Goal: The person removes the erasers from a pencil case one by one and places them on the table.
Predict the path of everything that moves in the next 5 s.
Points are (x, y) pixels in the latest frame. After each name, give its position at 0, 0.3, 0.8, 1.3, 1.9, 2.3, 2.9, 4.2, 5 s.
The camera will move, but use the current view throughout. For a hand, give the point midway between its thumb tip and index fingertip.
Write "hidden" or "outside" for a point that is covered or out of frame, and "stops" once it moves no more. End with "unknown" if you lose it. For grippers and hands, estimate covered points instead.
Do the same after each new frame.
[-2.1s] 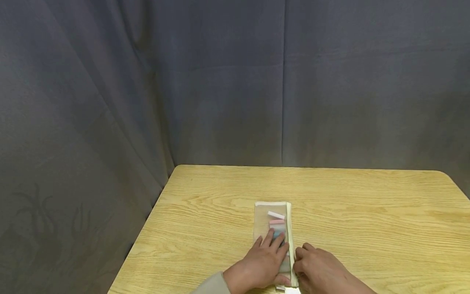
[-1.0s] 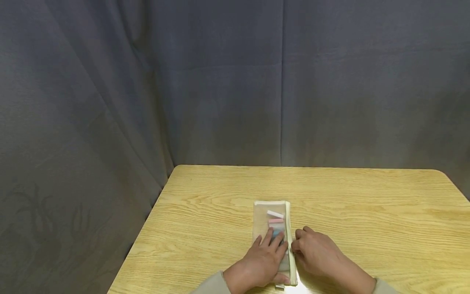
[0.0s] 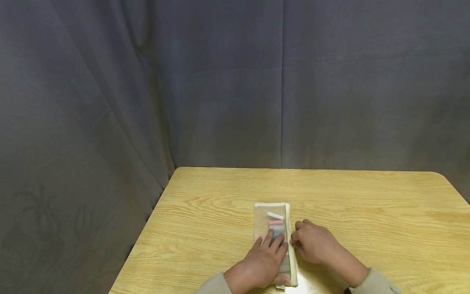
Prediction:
right hand: (293, 241) (294, 235) (294, 227) (294, 222) (292, 216) (292, 212) (293, 208) (292, 204) (289, 212)

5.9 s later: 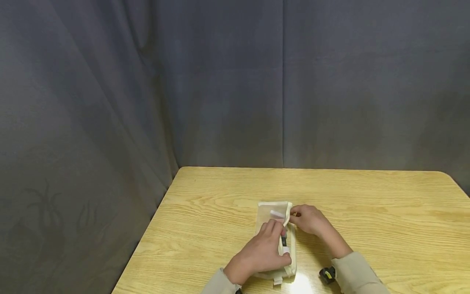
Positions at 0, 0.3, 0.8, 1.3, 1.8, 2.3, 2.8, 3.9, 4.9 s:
left hand: (284, 240) (283, 241) (282, 238) (285, 232) (284, 232) (278, 229) stops

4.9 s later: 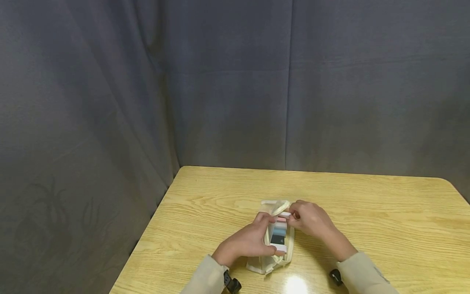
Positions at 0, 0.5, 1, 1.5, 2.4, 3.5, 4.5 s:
white eraser: (283, 214) (285, 216) (287, 217) (292, 218) (317, 219) (347, 224) (355, 225)
right hand: (289, 214) (290, 216) (290, 217) (297, 216) (320, 218) (348, 221) (355, 221)

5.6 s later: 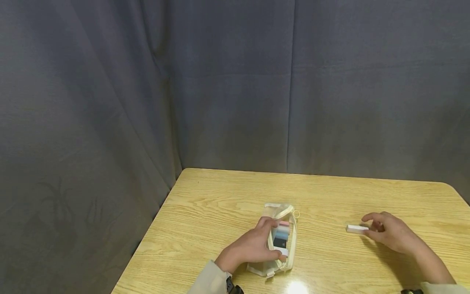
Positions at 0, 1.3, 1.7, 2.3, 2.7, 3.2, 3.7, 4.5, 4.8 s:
right hand: (355, 223) (330, 215) (323, 215) (309, 214) (303, 215) (296, 216) (291, 217) (285, 218) (283, 219)

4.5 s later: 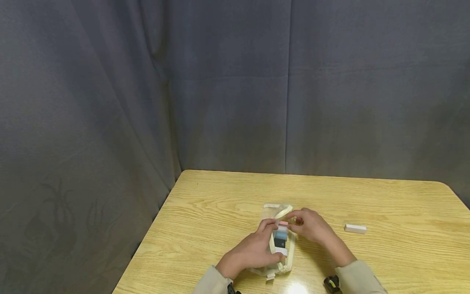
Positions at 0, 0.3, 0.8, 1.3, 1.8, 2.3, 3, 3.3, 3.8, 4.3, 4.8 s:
pink eraser: (283, 224) (283, 223) (283, 223) (283, 222) (284, 222) (285, 223) (285, 223) (287, 223) (291, 222) (297, 222) (306, 223)
right hand: (284, 218) (282, 219) (282, 220) (282, 220) (284, 219) (288, 220) (286, 220) (286, 219) (292, 217) (301, 218) (309, 219)

